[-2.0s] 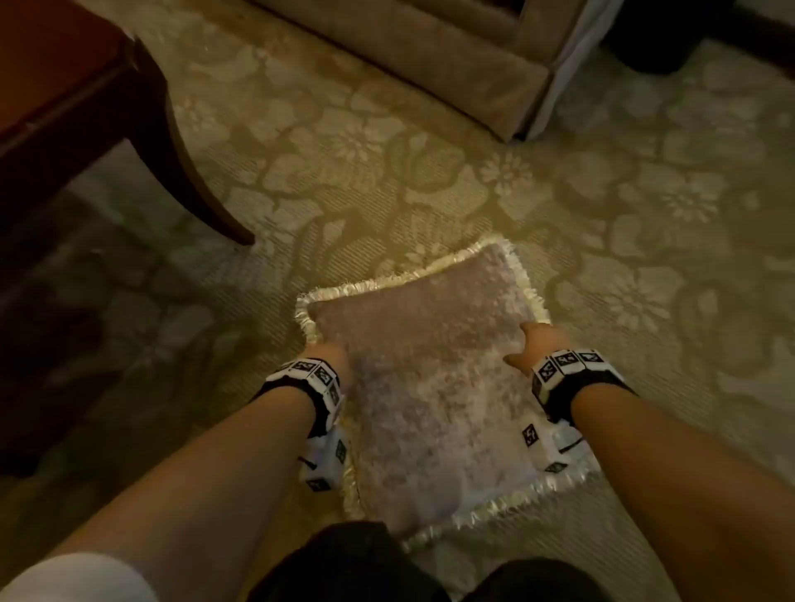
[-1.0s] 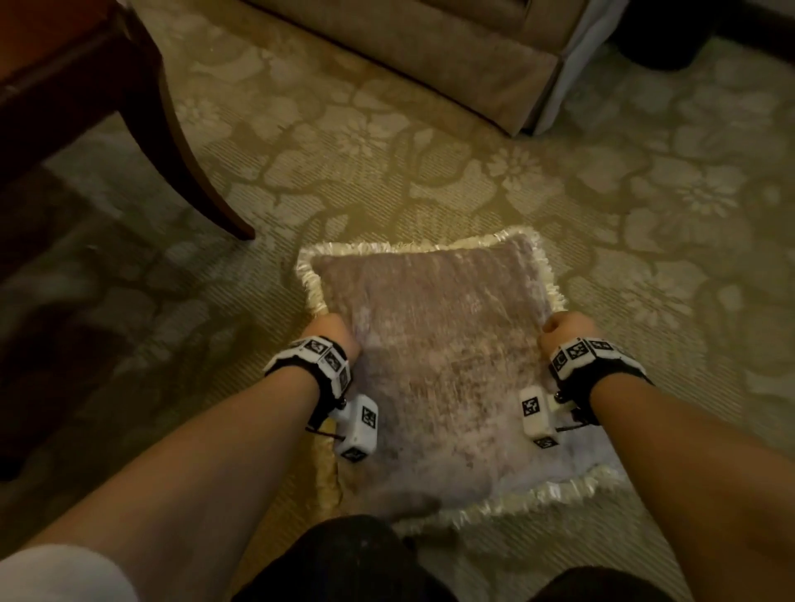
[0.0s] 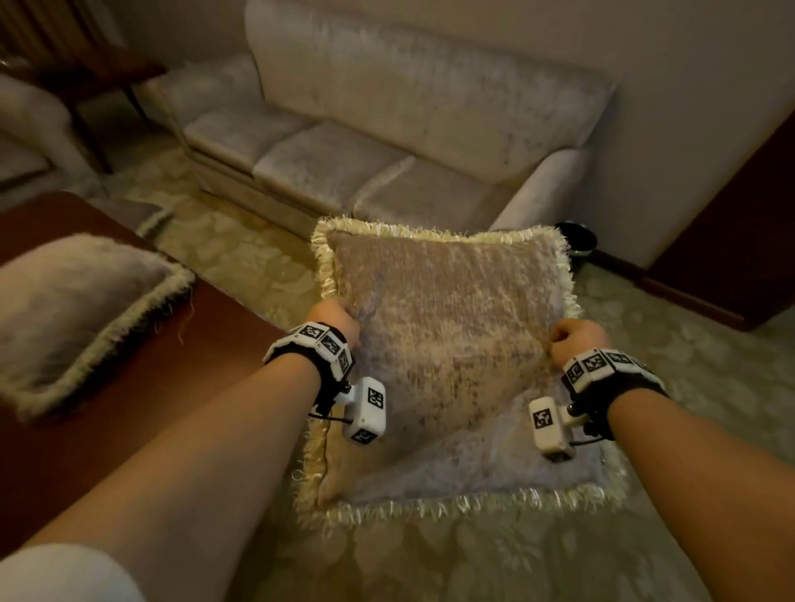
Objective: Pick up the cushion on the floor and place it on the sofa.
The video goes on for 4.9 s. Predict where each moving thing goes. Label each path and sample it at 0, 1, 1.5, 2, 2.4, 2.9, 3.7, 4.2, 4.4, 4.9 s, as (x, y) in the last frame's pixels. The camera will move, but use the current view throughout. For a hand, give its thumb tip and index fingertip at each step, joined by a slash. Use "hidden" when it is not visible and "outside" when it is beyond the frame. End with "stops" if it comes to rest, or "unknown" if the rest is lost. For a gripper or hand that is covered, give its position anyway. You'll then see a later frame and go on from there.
taupe velvet cushion with short gold fringe: (450, 366) (466, 239) (465, 163) (449, 124) (461, 106) (475, 102) (485, 115) (488, 130) (489, 138) (489, 137)
left hand: (349, 323)/(352, 327) (374, 153)/(369, 157) (389, 99)/(384, 101) (393, 63)/(391, 67) (410, 50)/(410, 55) (437, 49)/(436, 54) (451, 76)/(451, 80) (443, 109)/(444, 113) (445, 114)/(447, 117) (463, 95)/(466, 92)
right hand: (562, 351)/(551, 351) (572, 193)/(564, 193) (550, 122)/(543, 121) (514, 89)/(509, 84) (520, 79)/(516, 82) (525, 79)/(522, 75) (521, 109)/(516, 105) (508, 140)/(504, 140) (504, 147)/(502, 150) (495, 112)/(494, 116)

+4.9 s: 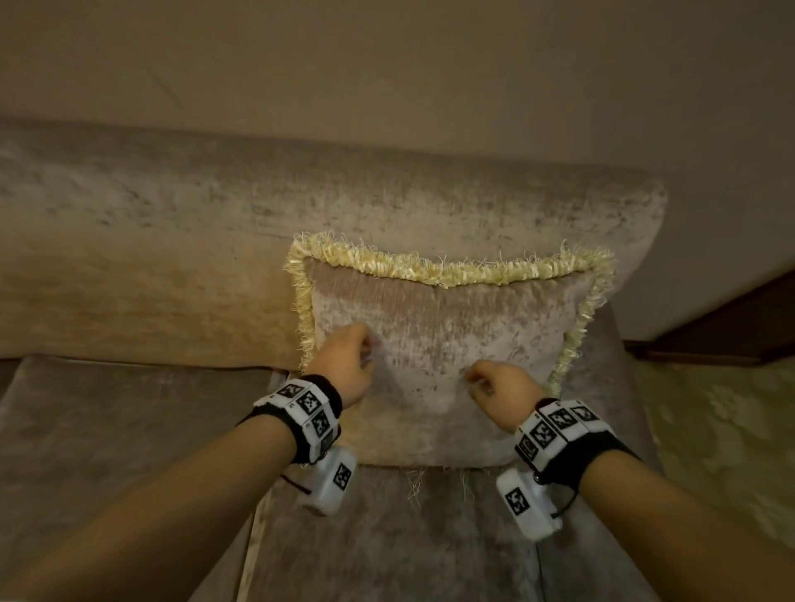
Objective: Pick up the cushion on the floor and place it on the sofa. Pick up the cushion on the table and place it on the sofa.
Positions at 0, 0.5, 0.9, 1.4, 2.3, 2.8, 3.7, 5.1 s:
left hand: (367, 358)/(371, 347) (419, 358)/(443, 310) (398, 362)/(420, 314) (381, 437)/(439, 402) (363, 462)/(404, 411) (324, 473)/(367, 401) outside unknown
right hand: (474, 384)/(468, 379) (488, 368)/(466, 319) (488, 367)/(472, 320) (502, 444)/(458, 408) (514, 462)/(475, 422) (467, 429)/(403, 396) outside unknown

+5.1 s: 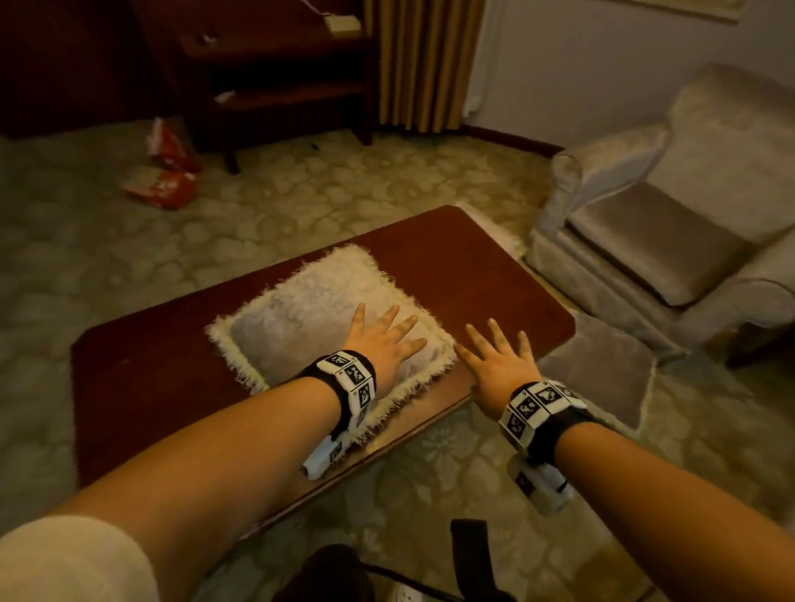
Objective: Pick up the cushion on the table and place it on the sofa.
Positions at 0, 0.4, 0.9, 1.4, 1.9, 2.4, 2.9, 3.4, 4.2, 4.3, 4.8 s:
creased velvet cushion with shaggy fringe: (325, 338) (325, 338) (325, 338) (328, 321) (334, 328) (322, 308) (319, 261) (415, 224) outside outside outside
left hand: (395, 375)/(426, 335) (318, 327)/(339, 290) (274, 300)/(281, 267) (275, 341)/(256, 338) (286, 355)/(278, 365) (259, 339)/(259, 341) (239, 281)/(236, 290) (326, 224)/(319, 219) (731, 366)/(724, 358) outside outside
right hand: (479, 379)/(454, 340) (395, 316)/(372, 290) (358, 277)/(337, 258) (362, 285)/(364, 265) (363, 299)/(372, 295) (378, 276)/(374, 278) (393, 235)/(387, 231) (507, 233)/(503, 227) outside outside unknown

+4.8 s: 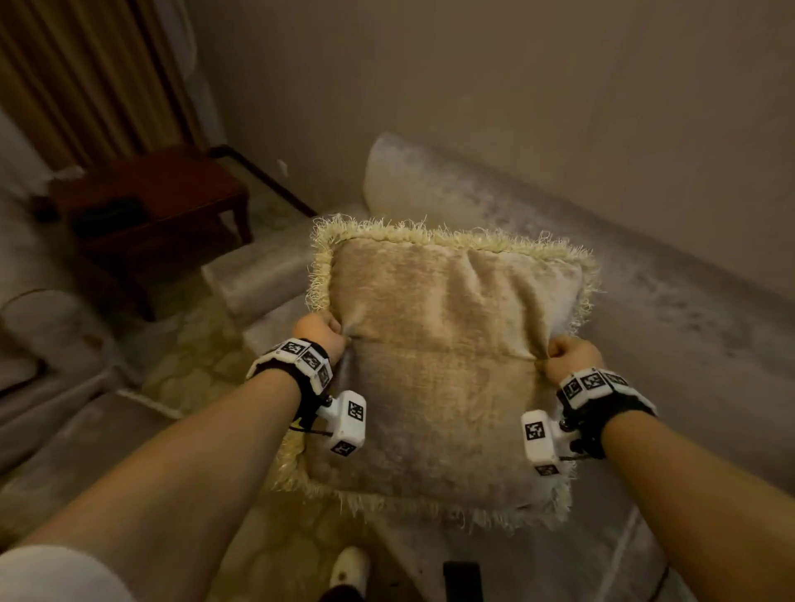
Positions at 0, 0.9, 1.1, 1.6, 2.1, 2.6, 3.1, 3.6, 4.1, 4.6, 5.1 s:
creased velvet cushion with shaggy fringe: (443, 370) (587, 367) (583, 378) (567, 385) (574, 386) stops
left hand: (347, 338)/(341, 337) (524, 293)/(519, 286) (521, 309)/(517, 301) (512, 322)/(511, 317) (514, 334)/(512, 332) (514, 346)/(510, 345) (563, 338)/(599, 325) (541, 347)/(576, 345) (530, 363)/(571, 373) (508, 363)/(537, 366) (522, 360)/(557, 362)
right hand: (550, 367)/(556, 363) (707, 416)/(709, 404) (700, 420)/(703, 409) (667, 420)/(672, 409) (653, 425)/(649, 419) (629, 412)/(640, 416) (616, 363)/(605, 330) (595, 396)/(600, 359) (593, 408)/(579, 385) (603, 431)/(586, 395) (597, 418)/(582, 387)

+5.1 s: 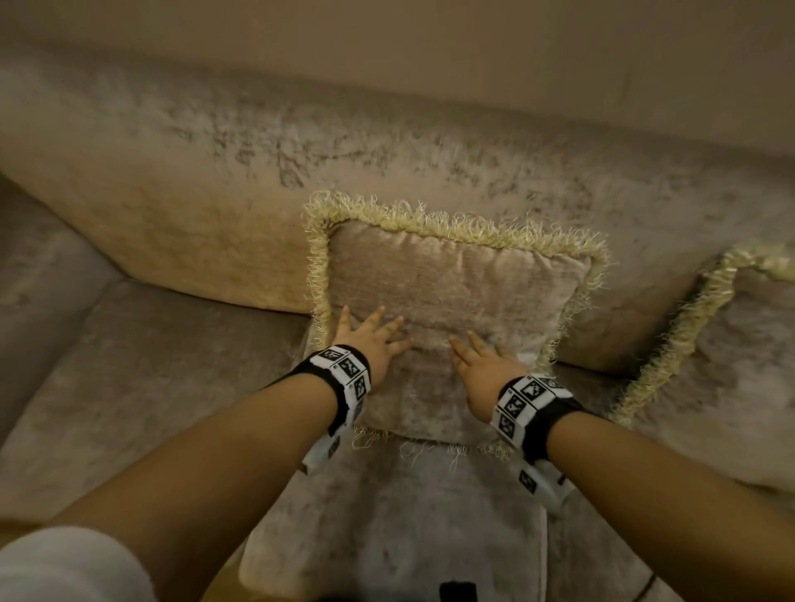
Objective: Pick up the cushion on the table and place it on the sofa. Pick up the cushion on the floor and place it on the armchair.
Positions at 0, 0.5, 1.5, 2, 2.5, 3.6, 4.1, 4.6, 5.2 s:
left hand: (369, 366)/(411, 338) (320, 362)/(364, 302) outside outside outside outside outside outside outside
right hand: (481, 392)/(451, 351) (413, 351)/(373, 306) outside outside outside outside outside outside outside

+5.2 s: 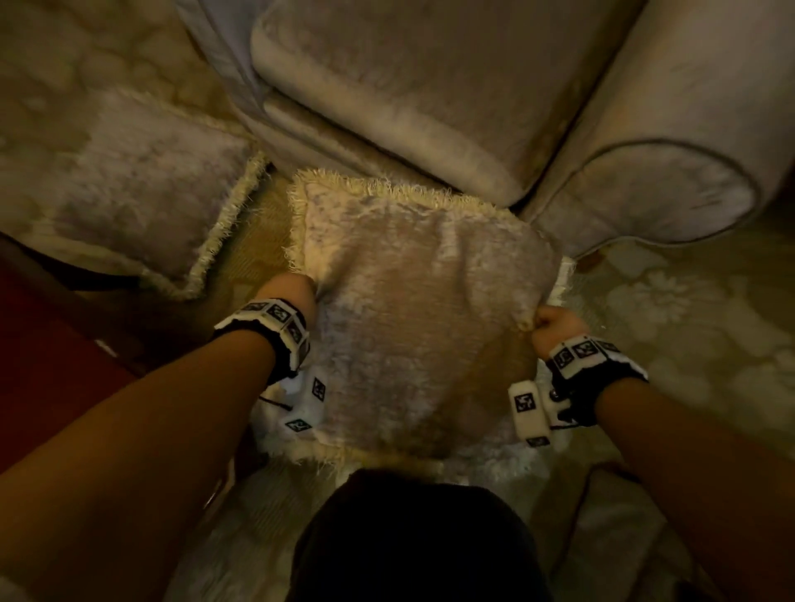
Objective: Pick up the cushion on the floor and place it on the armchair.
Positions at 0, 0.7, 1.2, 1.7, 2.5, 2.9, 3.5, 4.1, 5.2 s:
mottled velvet cushion with gold fringe: (420, 325) (583, 331) hidden hidden hidden hidden hidden hidden hidden
left hand: (297, 302)/(302, 308) (239, 75)/(261, 101) unknown
right hand: (536, 332)/(535, 336) outside unknown

